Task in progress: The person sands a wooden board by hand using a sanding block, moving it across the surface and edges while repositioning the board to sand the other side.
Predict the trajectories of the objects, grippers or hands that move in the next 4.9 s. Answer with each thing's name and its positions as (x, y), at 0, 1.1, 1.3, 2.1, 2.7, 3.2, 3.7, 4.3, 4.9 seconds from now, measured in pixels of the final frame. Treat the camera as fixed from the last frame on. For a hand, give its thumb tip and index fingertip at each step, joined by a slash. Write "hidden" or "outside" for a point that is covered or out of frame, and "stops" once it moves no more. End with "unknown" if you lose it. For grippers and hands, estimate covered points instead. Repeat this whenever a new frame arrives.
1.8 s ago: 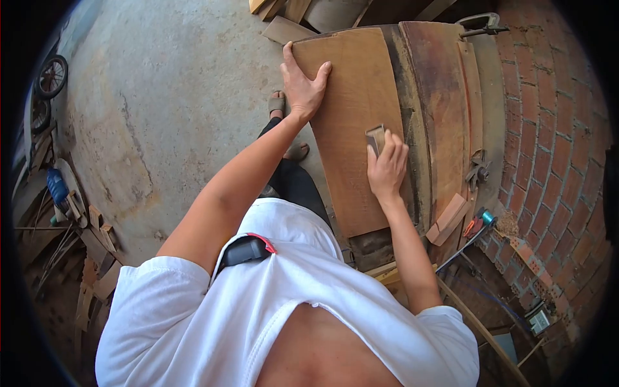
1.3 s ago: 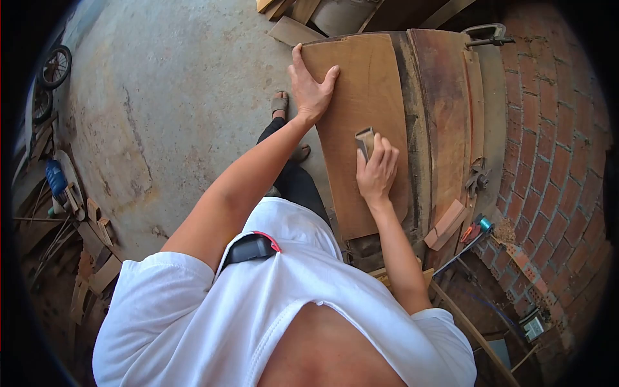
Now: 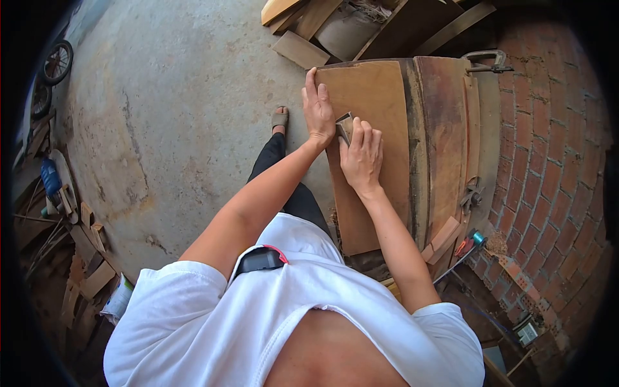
sanding block: (347, 129) (346, 114) (334, 63) (341, 175) (347, 192) (361, 145) (378, 180) (383, 188) (404, 205)
left hand: (322, 84)/(312, 67) (323, 84)/(310, 66) (323, 84)/(309, 67) (342, 87)/(315, 69) stops
right hand: (342, 136)/(360, 114) (340, 125)/(357, 102) (327, 72)/(342, 58) (335, 186)/(354, 169) (339, 200)/(360, 187) (350, 160)/(373, 147) (368, 185)/(390, 174) (376, 194)/(394, 180) (397, 204)/(415, 192)

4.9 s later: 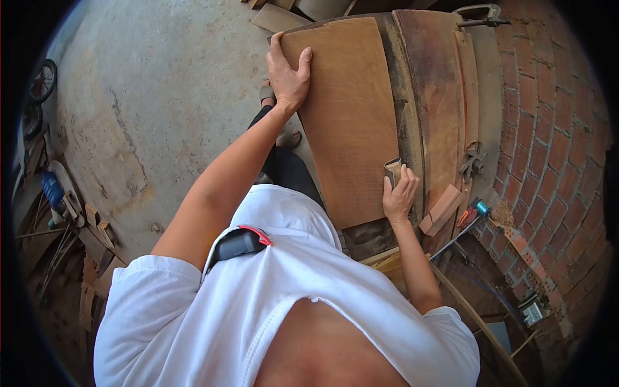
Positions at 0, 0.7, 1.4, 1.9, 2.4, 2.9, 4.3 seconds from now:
sanding block: (395, 173) (392, 169) (366, 128) (346, 89) (365, 24) (367, 10) (315, 31)
left hand: (310, 50)/(278, 32) (310, 50)/(279, 31) (310, 49)/(279, 33) (310, 51)/(279, 33) (310, 50)/(280, 32) (304, 50)/(281, 34) (284, 47)/(279, 32)
right hand: (386, 172)/(405, 158) (384, 170)/(403, 156) (357, 136)/(377, 118) (338, 98)/(359, 78) (354, 28)/(373, 22) (357, 13)/(375, 11) (306, 42)/(321, 22)

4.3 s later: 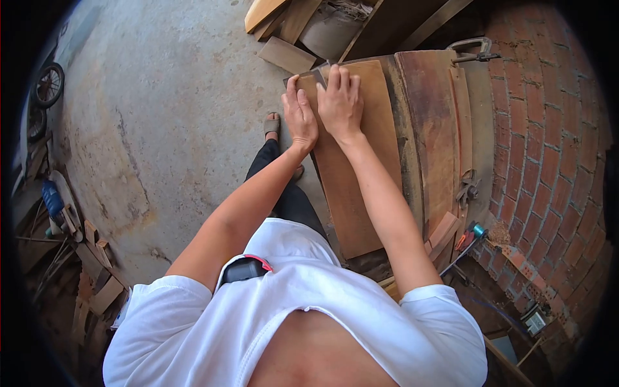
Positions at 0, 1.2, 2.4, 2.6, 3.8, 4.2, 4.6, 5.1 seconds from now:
sanding block: (328, 75) (375, 62) (390, 129) (378, 55) (370, 56) (348, 93) (359, 72) (377, 58)
left hand: (300, 90)/(294, 75) (318, 92)/(295, 75) (317, 92)/(293, 75) (318, 91)/(294, 77) (319, 90)/(296, 75) stops
right hand: (319, 86)/(334, 68) (366, 65)/(381, 61) (381, 131)/(398, 117) (372, 64)/(387, 54) (361, 59)/(378, 55) (340, 101)/(359, 84) (349, 78)/(368, 70) (368, 61)/(384, 58)

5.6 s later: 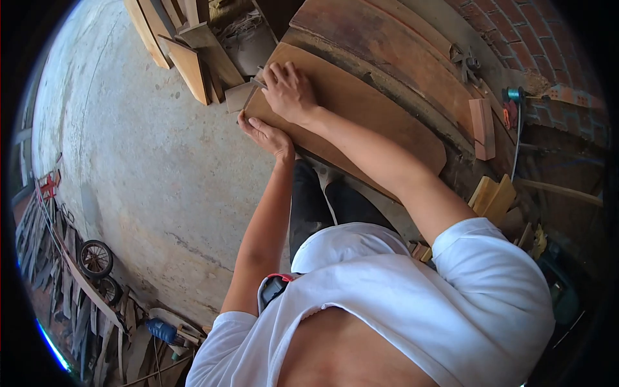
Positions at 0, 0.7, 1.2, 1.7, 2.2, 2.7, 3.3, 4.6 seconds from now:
brown wooden board: (346, 114) (348, 116) (347, 115) (349, 115) (350, 118) (353, 122) (353, 124) (352, 129)
sanding block: (264, 78) (252, 106) (269, 119) (341, 153) (309, 126) (245, 79) (262, 99) (343, 162)
left hand: (249, 119)/(242, 111) (231, 121)/(248, 107) (226, 124)/(248, 107) (253, 107)/(244, 112) (248, 110)/(247, 112) (245, 113)/(245, 112) (244, 112)/(245, 111) (275, 101)/(237, 116)
right hand: (264, 90)/(268, 71) (254, 119)/(253, 103) (274, 133)/(273, 113) (346, 164)/(344, 141) (313, 140)/(313, 116) (244, 92)/(247, 76) (272, 114)/(274, 97) (350, 175)/(355, 155)

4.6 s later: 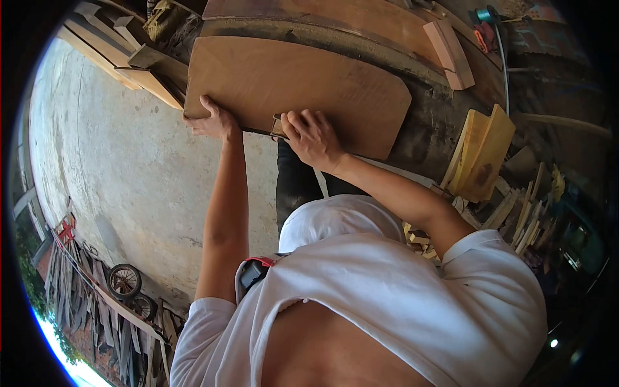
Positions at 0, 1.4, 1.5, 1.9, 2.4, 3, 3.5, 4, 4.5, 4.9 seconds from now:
brown wooden board: (295, 92) (295, 92) (294, 91) (294, 88) (294, 87) (287, 84) (290, 78) (294, 76) (291, 78) (286, 77)
sanding block: (282, 128) (351, 158) (360, 161) (309, 139) (270, 122) (395, 75) (381, 118) (387, 88) (388, 74) (397, 73)
left hand: (204, 92)/(182, 117) (204, 93)/(183, 117) (203, 94)/(182, 116) (203, 93)/(182, 117) (205, 94)/(183, 116) (198, 99)/(180, 126) (351, 76)/(348, 49) (349, 71)/(345, 45) (349, 69)/(343, 44) (259, 73)/(234, 57)
right hand: (296, 140)/(291, 117) (361, 164)/(353, 147) (365, 166)/(355, 149) (317, 149)/(310, 128) (281, 128)/(273, 111) (386, 79)/(404, 69) (375, 126)/(391, 108) (380, 95)/(397, 79) (380, 79)/(397, 66) (392, 81)/(402, 62)

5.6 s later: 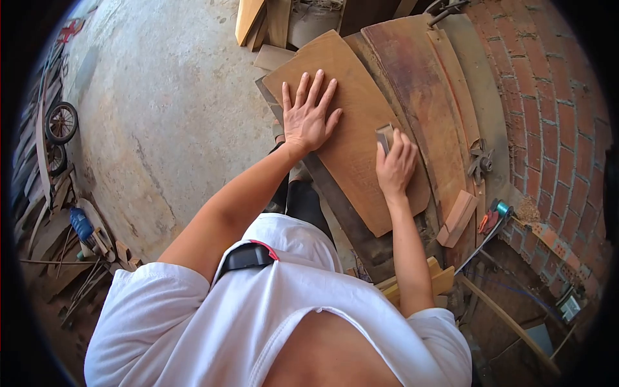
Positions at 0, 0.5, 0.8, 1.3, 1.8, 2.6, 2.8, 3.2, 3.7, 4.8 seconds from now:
brown wooden board: (350, 131) (341, 128) (342, 121) (341, 123) (337, 124) (339, 118) (338, 123) (341, 120) (346, 121) (354, 123)
sanding block: (387, 138) (337, 41) (373, 127) (346, 103) (325, 38) (325, 122) (307, 67) (320, 138) (307, 113) (295, 83)
left hand: (339, 110)/(334, 80) (335, 110)/(321, 77) (310, 86)/(280, 65) (299, 82)/(274, 59) (298, 84)/(277, 60) (281, 81)/(271, 66) (278, 80)/(272, 66) (276, 82)/(273, 68) (271, 79)/(274, 68) (280, 79)/(266, 64)
right hand: (379, 143)/(397, 128) (331, 48)/(345, 33) (364, 132)/(381, 117) (339, 112)/(355, 93) (318, 44)/(334, 31) (319, 131)/(333, 111) (302, 74)/(314, 53) (316, 147)/(327, 124) (305, 124)/(314, 99) (292, 92)/(305, 71)

